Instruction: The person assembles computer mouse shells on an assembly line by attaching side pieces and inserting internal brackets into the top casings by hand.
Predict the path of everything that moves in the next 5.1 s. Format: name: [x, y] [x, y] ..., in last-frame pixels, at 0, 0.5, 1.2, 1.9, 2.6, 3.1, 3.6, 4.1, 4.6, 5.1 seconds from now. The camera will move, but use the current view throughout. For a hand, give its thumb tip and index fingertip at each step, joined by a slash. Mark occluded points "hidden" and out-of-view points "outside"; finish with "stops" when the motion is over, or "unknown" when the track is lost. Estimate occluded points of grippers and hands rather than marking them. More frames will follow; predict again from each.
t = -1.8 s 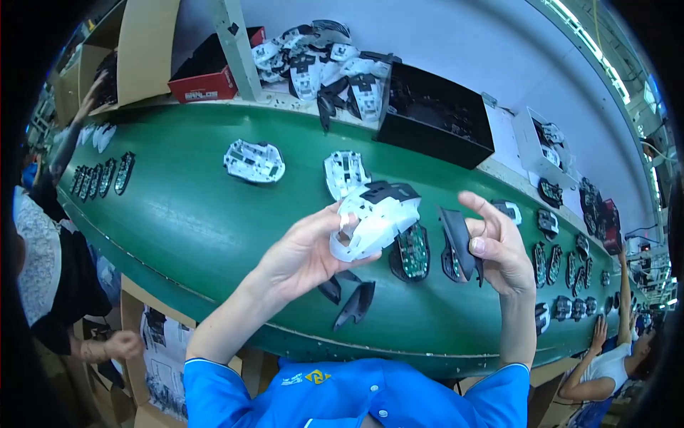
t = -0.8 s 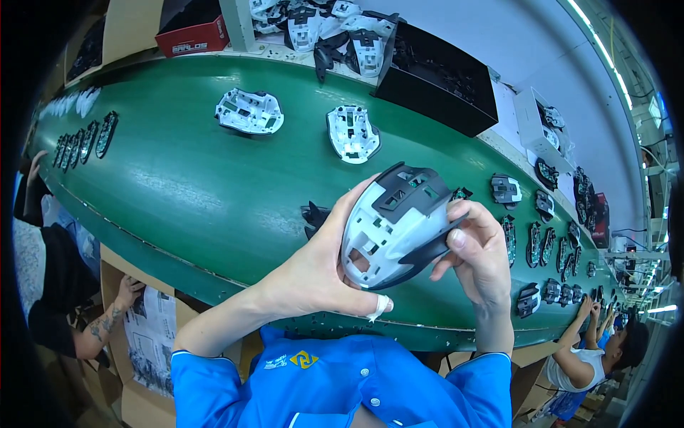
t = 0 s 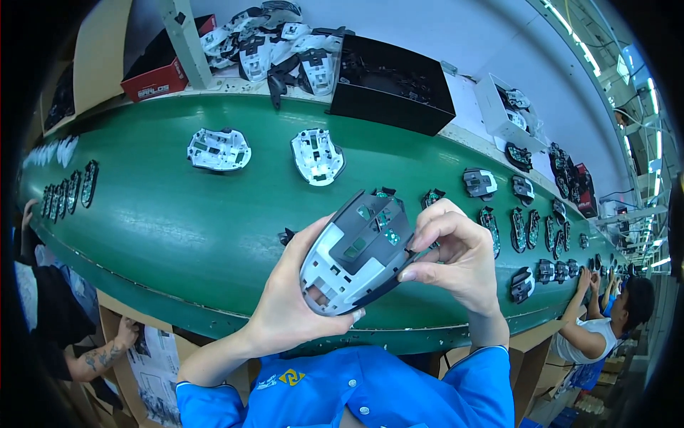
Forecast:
white and black mouse top shell: [356, 254] [378, 267] [354, 255] [247, 206] [222, 181] [268, 228] [276, 288] [283, 280] [276, 264] [263, 255]
black mouse side piece: [387, 285] [401, 302] [384, 276] hidden hidden hidden hidden hidden hidden hidden
small black internal bracket: hidden hidden hidden hidden hidden [314, 190] [286, 298] [290, 270] [291, 260] [275, 242]
left hand: [357, 316]/[331, 219] [367, 330]/[355, 229] [349, 311]/[336, 220] [220, 213]/[261, 206] [187, 166]/[246, 175] [232, 210]/[286, 213] [264, 252]/[314, 273] [282, 284]/[299, 248] [274, 259]/[286, 236] [261, 246]/[273, 212]
right hand: [401, 275]/[412, 246] [427, 303]/[367, 197] [406, 264]/[360, 191] [395, 97]/[388, 81] [377, 49]/[374, 54] [322, 179]/[312, 185] [319, 304]/[273, 295] [324, 277]/[305, 270] [316, 251]/[287, 211] [304, 280]/[298, 196]

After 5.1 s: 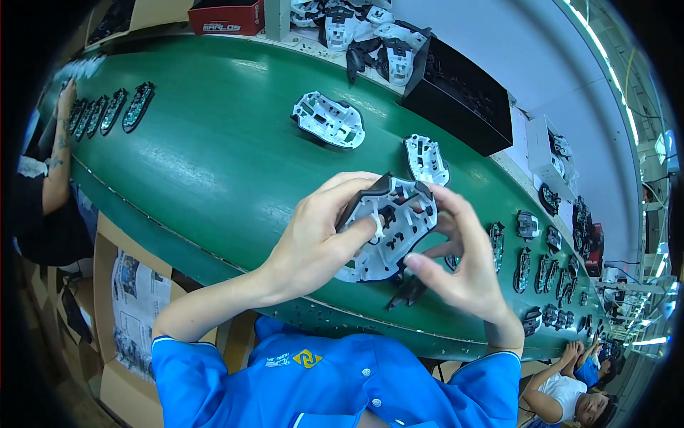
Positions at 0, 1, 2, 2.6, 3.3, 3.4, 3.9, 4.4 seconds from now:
white and black mouse top shell: [385, 229] [396, 232] [491, 185] [505, 200] stops
white and black mouse top shell: [426, 160] [426, 160] [426, 160] [435, 176] [413, 137] [405, 135] [399, 122] [390, 124]
left hand: [372, 220]/[386, 192] [369, 242]/[393, 175] [427, 177]/[435, 139] [412, 169]/[432, 160] [398, 132]/[404, 137] [393, 132]/[400, 138] [384, 129]/[389, 140] [384, 142]/[386, 134]
right hand: [407, 261]/[423, 186] [387, 238]/[410, 202] [494, 204]/[501, 182] [472, 118]/[467, 106] [459, 109]/[457, 105] [461, 112]/[457, 107] [461, 113]/[462, 102] [501, 78]/[492, 80]

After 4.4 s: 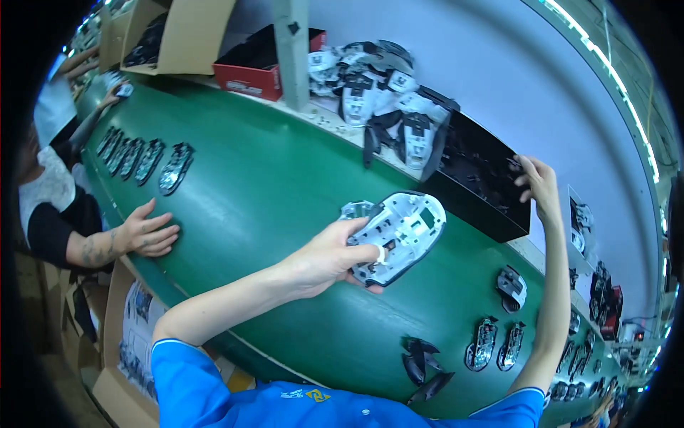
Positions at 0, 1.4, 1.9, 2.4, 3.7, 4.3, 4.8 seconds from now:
white and black mouse top shell: [395, 238] [408, 363] [393, 325] [398, 364] [326, 303] [223, 311] [231, 315]
small black internal bracket: [515, 166] [422, 351] [403, 357] [406, 361] [328, 302] [225, 309] [231, 313]
bunch of black side pieces: [423, 367] [423, 367] [423, 367] [423, 367] [423, 367] [385, 321] [184, 127]
left hand: [388, 255]/[394, 238] [407, 366]/[424, 318] [370, 302]/[400, 301] [388, 371]/[406, 337] [315, 312]/[322, 296] [219, 323]/[228, 309] [225, 327]/[229, 307]
right hand: [522, 157]/[512, 157] [423, 352]/[424, 340] [424, 366]/[429, 356] [429, 375]/[431, 368] [434, 391]/[482, 354] [403, 309]/[402, 290] [183, 131]/[197, 114]

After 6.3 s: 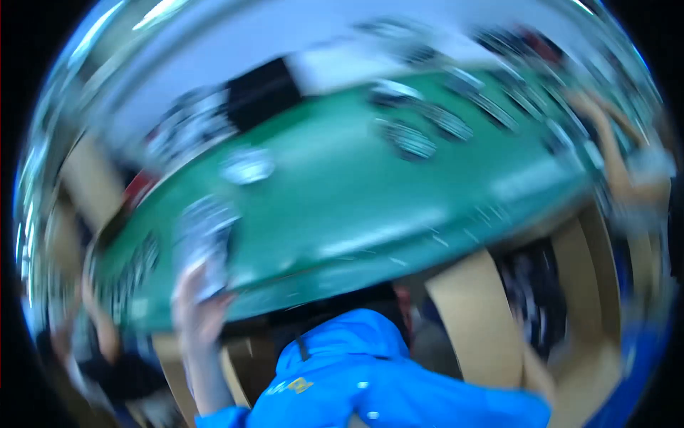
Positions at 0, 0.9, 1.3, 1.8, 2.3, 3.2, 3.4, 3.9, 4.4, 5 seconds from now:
white and black mouse top shell: [206, 244] [275, 222] [280, 222] [234, 236] [155, 277] [159, 305] [160, 306] [151, 303] [170, 280] [175, 265]
small black internal bracket: hidden hidden [287, 216] [246, 233] hidden hidden hidden [161, 298] [189, 273] [197, 265]
left hand: [188, 274]/[200, 262] [250, 240]/[264, 239] [277, 229]/[287, 224] [236, 243]/[250, 236] [160, 283]/[167, 275] [171, 315]/[169, 304] [175, 319]/[170, 307] [160, 313]/[164, 299] [191, 299]/[190, 262] [196, 277]/[183, 244]
right hand: [499, 296]/[507, 277] [517, 274]/[543, 262] [500, 200]/[516, 187] [525, 245]/[531, 238] [466, 206]/[470, 184] [117, 259]/[111, 252] [118, 279]/[111, 258] [128, 263]/[132, 250] [193, 274]/[183, 231] [203, 262]/[189, 228]

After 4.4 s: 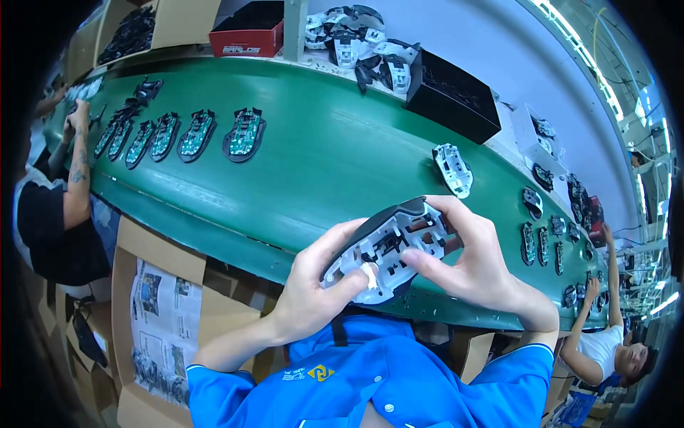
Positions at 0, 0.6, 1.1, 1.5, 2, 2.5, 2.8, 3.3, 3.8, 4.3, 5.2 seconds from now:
white and black mouse top shell: [387, 250] [418, 242] [416, 225] [413, 212] [413, 217] [416, 215] [512, 197] [493, 212] [508, 216] stops
small black internal bracket: [385, 244] [406, 247] [408, 227] [406, 216] [406, 224] [409, 224] [512, 194] hidden hidden hidden hidden
white and black mouse top shell: [452, 170] [452, 170] [452, 170] [452, 170] [452, 170] [452, 170] [452, 170] [462, 176] [417, 156] [400, 154] [407, 242]
left hand: [369, 274]/[374, 225] [382, 250]/[394, 207] [385, 237]/[393, 207] [386, 228]/[386, 198] [389, 239]/[391, 196] [388, 237]/[390, 194] [350, 225]/[339, 159] [449, 166]/[436, 139] [410, 149]/[409, 146] [399, 151]/[400, 151] [404, 238]/[415, 204]
right hand: [407, 258]/[415, 202] [418, 251]/[435, 211] [411, 249]/[444, 175] [408, 241]/[454, 170] [410, 242]/[437, 176] [404, 240]/[435, 183] [517, 201]/[518, 176] [485, 232]/[488, 209] [467, 97]/[458, 88] [455, 86]/[451, 88] [433, 233]/[432, 216]

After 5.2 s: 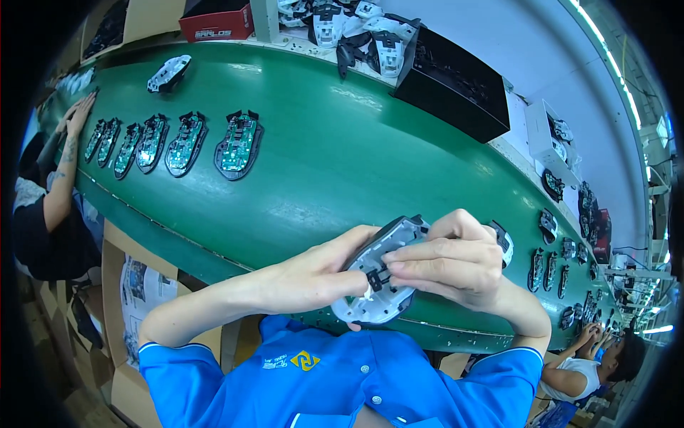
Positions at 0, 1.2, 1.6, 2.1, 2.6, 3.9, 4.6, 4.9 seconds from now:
white and black mouse top shell: [381, 272] [393, 248] [395, 223] [410, 234] [413, 232] [480, 190] stops
small black internal bracket: [381, 278] [389, 248] [392, 213] [404, 224] [406, 224] hidden hidden hidden
white and black mouse top shell: [326, 26] [326, 26] [326, 26] [326, 26] [326, 26] [316, 12] [308, 22] [247, 127]
bunch of black side pieces: [352, 52] [352, 52] [352, 52] [352, 52] [352, 52] [325, 45] [351, 190] [375, 188]
left hand: [365, 287]/[391, 236] [381, 240]/[389, 214] [375, 215]/[383, 180] [377, 247]/[384, 199] [379, 239]/[389, 195] [333, 28]/[302, 5] [303, 12]/[315, 19] [208, 113]/[275, 123]
right hand: [401, 281]/[400, 265] [399, 244]/[407, 187] [383, 244]/[441, 165] [396, 243]/[451, 177] [399, 240]/[450, 185] [308, 60]/[331, 38] [343, 193]/[342, 180] [371, 134]/[375, 134]

